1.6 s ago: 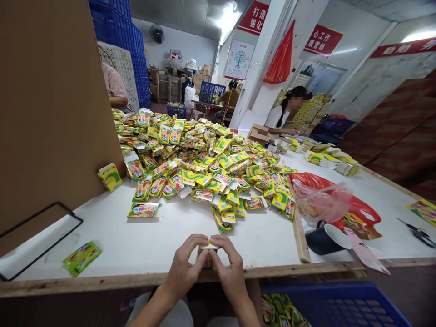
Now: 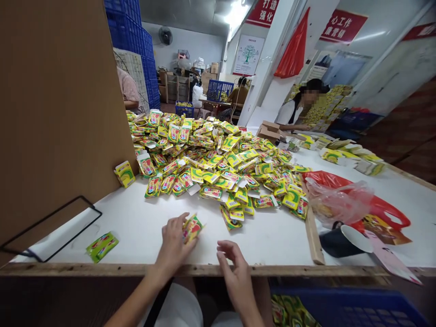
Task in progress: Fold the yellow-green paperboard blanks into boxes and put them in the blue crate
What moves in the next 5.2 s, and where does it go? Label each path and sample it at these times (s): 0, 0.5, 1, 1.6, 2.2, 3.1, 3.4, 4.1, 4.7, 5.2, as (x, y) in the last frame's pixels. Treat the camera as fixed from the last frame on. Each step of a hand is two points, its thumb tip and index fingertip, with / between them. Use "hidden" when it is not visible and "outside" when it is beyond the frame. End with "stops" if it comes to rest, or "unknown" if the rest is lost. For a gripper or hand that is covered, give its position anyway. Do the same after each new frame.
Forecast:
yellow-green paperboard box: (191, 229) (212, 245) (212, 245) (212, 246) (287, 277) hidden hidden hidden hidden hidden
yellow-green paperboard box: (236, 214) (236, 214) (236, 214) (236, 214) (236, 214) (212, 246) (212, 247) (213, 247) (290, 279) hidden
yellow-green paperboard box: (230, 220) (230, 220) (230, 220) (230, 220) (230, 220) (230, 220) (230, 220) (230, 220) (230, 220) (211, 231)
left hand: (193, 236)/(190, 215) (206, 242)/(208, 229) (207, 239)/(212, 232) (210, 231)/(212, 231) (204, 236)/(206, 229) (208, 244)/(210, 229) (207, 242)/(213, 236) (213, 232)/(214, 231) (208, 232)/(210, 230) (208, 232)/(201, 220)
right hand: (219, 251)/(219, 246) (223, 242)/(221, 232) (220, 234)/(216, 230) (219, 231)/(217, 231) (281, 248)/(277, 247) (217, 239)/(216, 227) (220, 235)/(216, 236) (219, 232)/(217, 230) (273, 248)/(272, 247) (211, 246)/(221, 228)

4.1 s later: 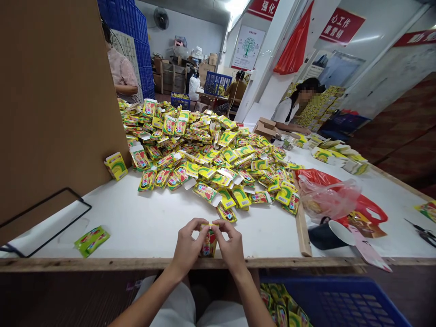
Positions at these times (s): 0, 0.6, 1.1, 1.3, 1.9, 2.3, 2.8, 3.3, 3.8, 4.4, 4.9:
yellow-green paperboard box: (208, 242) (281, 271) hidden hidden hidden hidden hidden hidden hidden hidden hidden
yellow-green paperboard box: (227, 213) (227, 213) (207, 227) (211, 232) (209, 241) (211, 239) (232, 246) hidden hidden hidden hidden
yellow-green paperboard box: (205, 191) (205, 191) (205, 191) (205, 191) (205, 191) (205, 191) (205, 191) (206, 209) (211, 232) (199, 237) (194, 241)
left hand: (208, 227)/(210, 227) (203, 227)/(205, 225) (203, 227)/(197, 216) (206, 232)/(204, 217) (207, 231)/(209, 221) (211, 227)/(211, 224) (206, 223)/(212, 217) (207, 217)/(209, 202) (207, 234)/(205, 220) (198, 230)/(200, 229) (196, 227)/(199, 228)
right hand: (215, 227)/(213, 226) (267, 243)/(266, 242) (206, 241)/(216, 223) (217, 237)/(220, 225) (215, 227)/(214, 221) (217, 224)/(213, 223) (240, 238)/(235, 237) (233, 244)/(231, 242) (217, 233)/(216, 226) (205, 232)/(202, 229) (204, 228)/(201, 228)

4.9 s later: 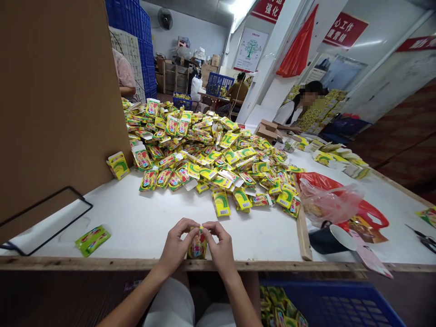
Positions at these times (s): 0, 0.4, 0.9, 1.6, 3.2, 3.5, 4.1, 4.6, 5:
yellow-green paperboard box: (198, 243) (274, 262) hidden hidden hidden hidden hidden hidden hidden
yellow-green paperboard box: (221, 203) (221, 203) (218, 202) (204, 240) (204, 240) (205, 240) (280, 245) hidden hidden
yellow-green paperboard box: (242, 199) (242, 199) (242, 199) (242, 199) (242, 199) (242, 199) (242, 199) (242, 199) (228, 212)
left hand: (197, 228)/(201, 229) (194, 229)/(196, 224) (195, 230)/(197, 229) (199, 233)/(203, 222) (206, 225)/(207, 224) (205, 226)/(206, 224) (203, 226)/(202, 218) (205, 228)/(206, 229) (204, 226)/(202, 219)
right hand: (205, 229)/(203, 229) (279, 252)/(278, 247) (213, 209)/(221, 197) (210, 235)/(210, 223) (209, 221)/(210, 225) (209, 221)/(210, 225) (262, 234)/(255, 224) (252, 221)/(254, 216) (230, 214)/(230, 210)

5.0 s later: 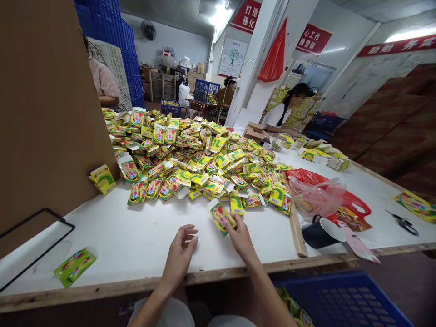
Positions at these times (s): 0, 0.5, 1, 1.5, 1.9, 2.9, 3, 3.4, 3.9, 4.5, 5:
yellow-green paperboard box: (222, 218) (203, 244) (205, 250) (204, 252) (204, 251) hidden hidden hidden hidden hidden hidden
yellow-green paperboard box: (236, 204) (236, 204) (236, 204) (236, 204) (236, 204) (235, 202) (234, 207) (205, 240) (202, 253) stops
left hand: (197, 236)/(195, 229) (201, 241)/(199, 226) (203, 246)/(203, 234) (201, 242)/(206, 237) (204, 232)/(205, 234) (198, 240)/(199, 240) (198, 239)/(199, 235) (198, 241)/(196, 226) (204, 240)/(206, 235) (203, 234)/(203, 234) (201, 234)/(205, 236)
right hand: (223, 220)/(223, 215) (212, 240)/(213, 228) (213, 235)/(208, 236) (210, 237)/(207, 234) (210, 230)/(209, 232) (228, 208)/(235, 198) (230, 212)/(235, 204) (209, 243)/(213, 231) (209, 234)/(206, 238) (206, 234)/(203, 234) (205, 235)/(204, 236)

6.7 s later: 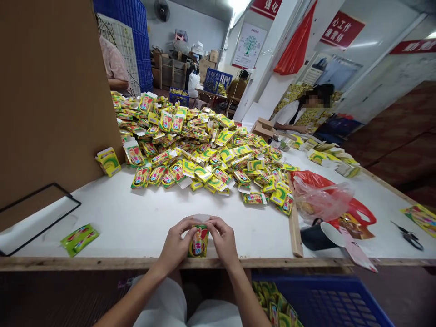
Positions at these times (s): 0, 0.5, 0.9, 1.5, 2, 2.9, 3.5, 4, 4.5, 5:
yellow-green paperboard box: (217, 184) (217, 184) (217, 184) (217, 184) (201, 229) (197, 239) (196, 238) (238, 256) hidden hidden
yellow-green paperboard box: hidden hidden hidden hidden (221, 175) (221, 175) (221, 175) (221, 175) (221, 175) (199, 234)
left hand: (198, 227)/(203, 224) (201, 224)/(203, 223) (200, 226)/(204, 225) (196, 228)/(199, 229) (197, 232)/(195, 216) (197, 227)/(199, 225) (197, 220)/(198, 222) (193, 227)/(196, 218) (190, 228)/(194, 227) (189, 239)/(190, 226)
right hand: (209, 224)/(205, 225) (206, 223)/(204, 224) (204, 226)/(203, 227) (234, 211)/(228, 204) (209, 221)/(205, 214) (203, 226)/(201, 224) (203, 219)/(203, 223) (236, 237)/(233, 238) (220, 175)/(221, 178) (212, 244)/(205, 238)

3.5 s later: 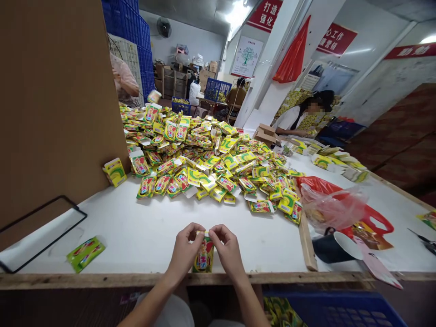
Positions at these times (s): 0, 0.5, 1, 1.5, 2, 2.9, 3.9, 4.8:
yellow-green paperboard box: (204, 253) (250, 273) hidden hidden hidden hidden hidden hidden
yellow-green paperboard box: (228, 184) (228, 184) (227, 185) (208, 250) (209, 253) (206, 257) hidden hidden
yellow-green paperboard box: hidden hidden hidden (205, 193) (205, 193) (205, 193) (206, 193) (209, 258)
left hand: (205, 233)/(205, 235) (200, 240)/(203, 231) (197, 242)/(201, 240) (197, 254)/(198, 240) (204, 254)/(209, 237) (207, 239)/(208, 240) (203, 245)/(206, 247) (203, 257)/(209, 249)
right hand: (210, 232)/(210, 236) (246, 251)/(243, 252) (225, 184)/(226, 187) (221, 260)/(214, 253) (219, 244)/(215, 241) (213, 240)/(210, 237) (202, 200)/(207, 189) (214, 257)/(219, 245)

